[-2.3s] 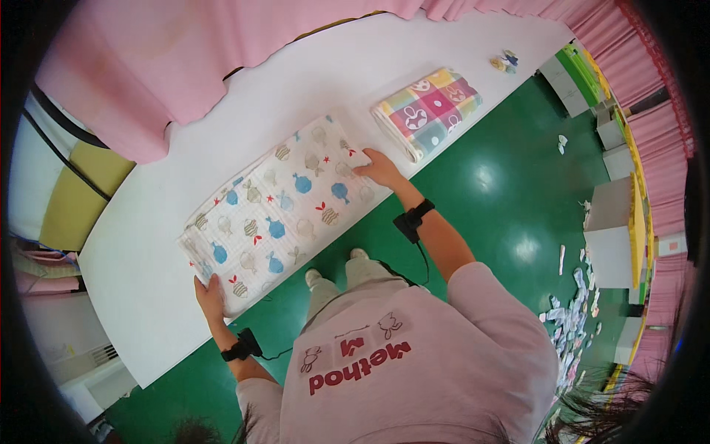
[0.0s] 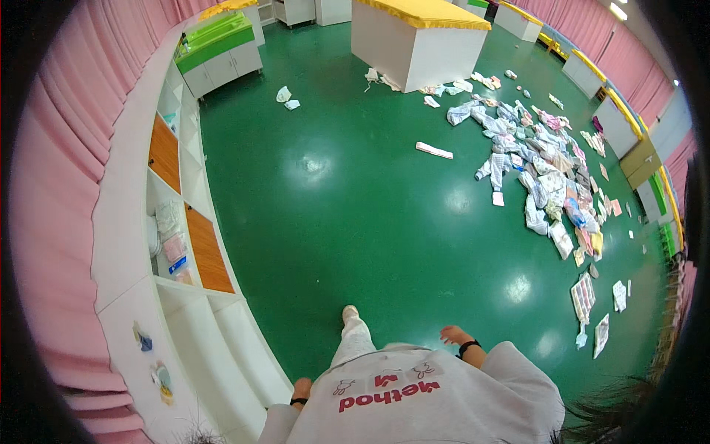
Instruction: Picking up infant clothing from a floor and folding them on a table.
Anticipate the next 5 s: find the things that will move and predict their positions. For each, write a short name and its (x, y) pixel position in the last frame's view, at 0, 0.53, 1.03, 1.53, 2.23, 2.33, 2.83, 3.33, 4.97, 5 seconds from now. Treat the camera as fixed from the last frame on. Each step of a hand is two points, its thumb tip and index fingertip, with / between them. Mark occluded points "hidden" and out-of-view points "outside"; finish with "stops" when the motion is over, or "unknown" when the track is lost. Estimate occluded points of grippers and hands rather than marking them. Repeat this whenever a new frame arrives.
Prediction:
left hand: (313, 380)/(311, 383) (314, 257)/(315, 259) (336, 172)/(337, 174) (314, 163)/(312, 166) (332, 86)/(333, 90) (326, 90)/(327, 94) (334, 62)/(334, 64) (348, 61)/(349, 63) (314, 104)/(310, 106) (311, 105)/(306, 107)
right hand: (440, 332)/(439, 333) (436, 283)/(435, 286) (424, 174)/(423, 175) (438, 144)/(437, 148) (416, 80)/(417, 84) (412, 75)/(413, 78) (395, 56)/(395, 59) (394, 67)/(395, 69) (389, 77)/(389, 77) (389, 77)/(390, 76)

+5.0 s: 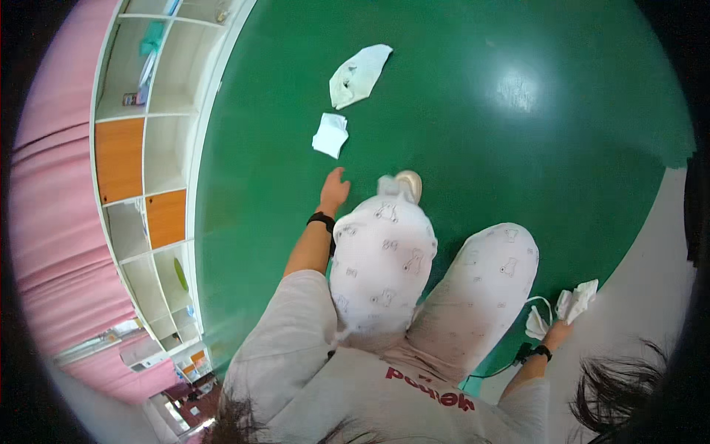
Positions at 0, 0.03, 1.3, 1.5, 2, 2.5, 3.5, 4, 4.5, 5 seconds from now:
mint green baby pants: (358, 75) (358, 75) (321, 235) (276, 323) (175, 198) (200, 288) (137, 284) (121, 282) (103, 230) (116, 228)
light blue baby pants: (331, 135) (331, 135) (312, 266) (278, 339) (191, 251) (205, 313) (136, 292) (119, 287) (99, 244) (110, 250)
cream patterned baby clothes with ties: (566, 307) (570, 309) (576, 294) (578, 247) outside (216, 16) (101, 203) (100, 211) stops
left hand: (352, 181)/(348, 170) (347, 176)/(341, 163) (323, 272)/(324, 269) (295, 321)/(299, 319) (212, 257)/(217, 247) (217, 296)/(232, 300) (143, 289)/(147, 294) (124, 286)/(126, 288) (107, 248)/(105, 245) (114, 253)/(113, 252)
right hand: (563, 324)/(573, 319) (565, 324)/(575, 319) (573, 315)/(589, 299) (607, 286)/(617, 264) outside (211, 27)/(206, 27) (91, 198)/(89, 201) (106, 209)/(105, 210) (102, 216)/(102, 214) (100, 220)/(101, 217)

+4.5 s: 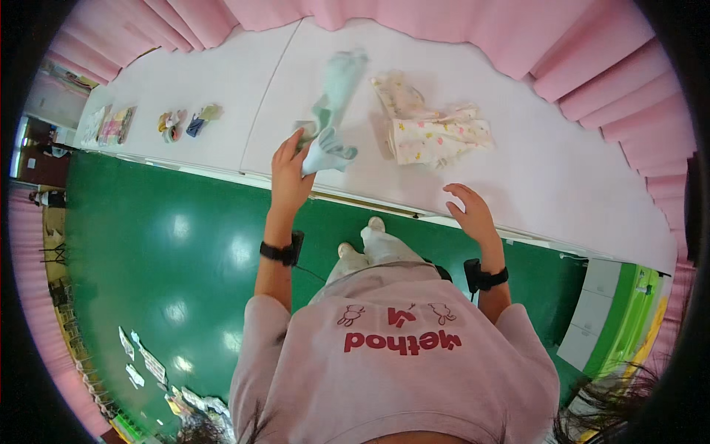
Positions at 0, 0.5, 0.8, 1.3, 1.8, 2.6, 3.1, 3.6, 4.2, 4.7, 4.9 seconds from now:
mint green baby pants: (337, 89) (329, 105) (329, 105) (337, 72) (307, 108) (298, 113) (298, 100) (282, 99) (289, 104) (297, 98) (298, 100)
light blue baby pants: (326, 153) (262, 108) (267, 132) (246, 104) (238, 85) stops
left hand: (307, 167)/(309, 147) (254, 121)/(251, 111) (259, 146)/(267, 133) (243, 114)/(248, 102) (309, 118)/(312, 94) (281, 107)/(275, 98) (276, 83)/(281, 96) (290, 105)/(298, 91) (291, 116)/(288, 104) (297, 130)/(312, 113) (304, 132)/(324, 116)
right hand: (450, 206)/(448, 192) (429, 173)/(427, 158) (375, 117)/(383, 103) (375, 75)/(377, 65) (334, 109)/(311, 91) (339, 96)/(348, 91) (330, 86)/(335, 84) (298, 112)/(310, 96) (304, 85)/(309, 75) (307, 47)/(318, 52) (311, 40)/(307, 49)

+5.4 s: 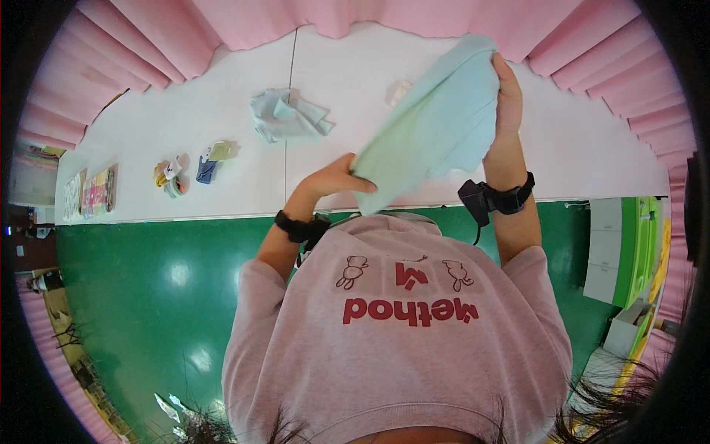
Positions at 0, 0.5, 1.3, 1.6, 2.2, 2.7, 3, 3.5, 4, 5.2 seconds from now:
mint green baby pants: (435, 124) (374, 151) (339, 156) (354, 164) stops
light blue baby pants: (287, 115) (287, 115) (287, 115) (284, 113) (287, 91) (358, 116) (382, 117) (391, 118) (378, 130) (334, 177)
left hand: (372, 194)/(383, 172) (324, 170)/(312, 143) (323, 168)/(312, 148) (278, 122)/(252, 116) (281, 104)/(284, 90) (360, 129)/(345, 89) (375, 139)/(360, 81) (360, 128)/(349, 94) (304, 100)/(306, 101) (335, 143)/(328, 132)
right hand: (492, 58)/(467, 55) (425, 125)/(424, 119) (374, 173)/(361, 161) (388, 175)/(375, 154) (391, 141)/(383, 108) (375, 106)/(378, 80) (394, 95)/(396, 78) (415, 95)/(416, 82) (424, 107)/(423, 95) (427, 127)/(422, 119)

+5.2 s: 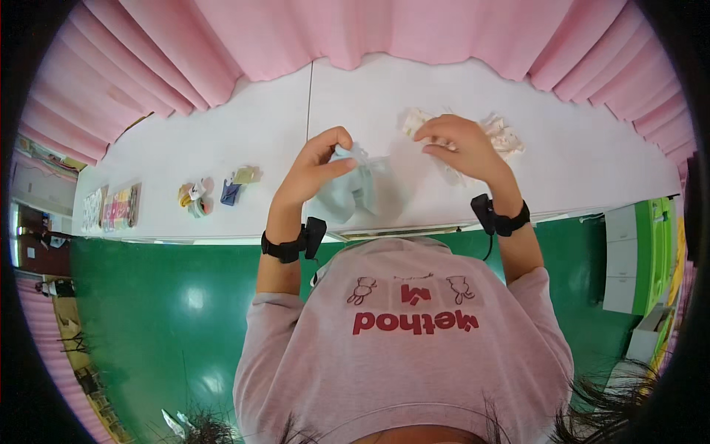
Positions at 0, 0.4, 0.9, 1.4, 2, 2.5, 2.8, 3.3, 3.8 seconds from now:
light blue baby pants: (347, 183) (372, 208) (363, 200) (400, 147) (388, 147) (397, 185) (419, 165) (419, 166) (425, 160)
left hand: (350, 164)/(343, 155) (337, 187)/(343, 179) (326, 182)/(331, 173) (338, 142)/(325, 146) (396, 154)/(388, 118) (391, 164)/(393, 128) (396, 179)/(390, 142) (400, 185)/(400, 158) (368, 207)/(374, 193)
right hand: (432, 148)/(427, 140) (394, 201)/(371, 190) (409, 197)/(399, 185) (443, 139)/(456, 136) (406, 158)/(396, 121) (400, 173)/(406, 147) (413, 142)/(413, 135) (414, 137)/(408, 127) (467, 105)/(456, 96)

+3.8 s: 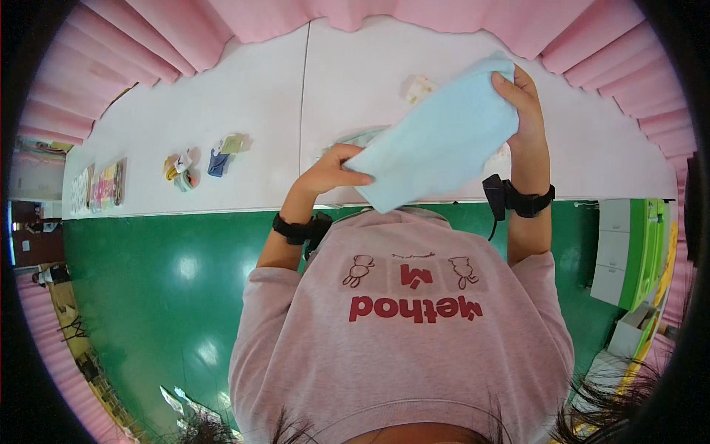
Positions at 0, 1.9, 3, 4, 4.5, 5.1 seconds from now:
light blue baby pants: (438, 135) (365, 155) (342, 151) (324, 157) stops
cream patterned baby clothes with ties: (422, 89) (422, 89) (478, 115) (472, 132) (470, 134) (462, 135)
left hand: (370, 182)/(377, 166) (341, 158)/(328, 131) (341, 167)/(333, 141) (349, 300)/(348, 302) (367, 284)/(364, 277) (366, 316)/(363, 314)
right hand: (492, 81)/(479, 69) (448, 143)/(439, 136) (482, 152)/(485, 135) (452, 126)/(454, 124) (453, 113)/(451, 107) (435, 102)/(435, 101)

